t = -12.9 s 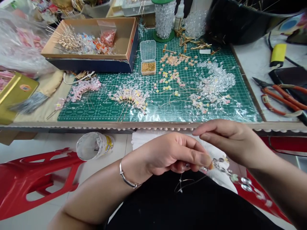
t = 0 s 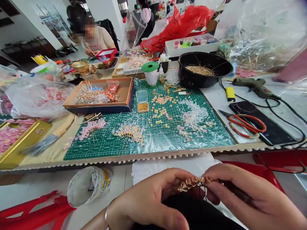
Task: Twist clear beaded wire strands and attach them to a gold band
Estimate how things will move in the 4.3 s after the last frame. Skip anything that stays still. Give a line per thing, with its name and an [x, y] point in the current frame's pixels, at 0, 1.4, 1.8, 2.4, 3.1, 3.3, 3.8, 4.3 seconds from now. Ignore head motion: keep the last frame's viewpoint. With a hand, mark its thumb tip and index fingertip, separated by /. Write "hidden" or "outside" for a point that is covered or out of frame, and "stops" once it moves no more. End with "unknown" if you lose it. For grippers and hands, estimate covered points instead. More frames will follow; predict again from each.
clear beaded wire strand: hidden hidden [253, 163] [234, 201] [216, 195] [221, 183] [234, 192] [237, 200]
curved gold band with rings: [194, 183] [175, 125] [167, 127] [200, 180] [178, 164] [170, 158] [189, 171] [189, 173]
left hand: outside/[199, 184] [165, 130]/[169, 132] [172, 129]/[165, 134] [224, 201]/[210, 205] unknown

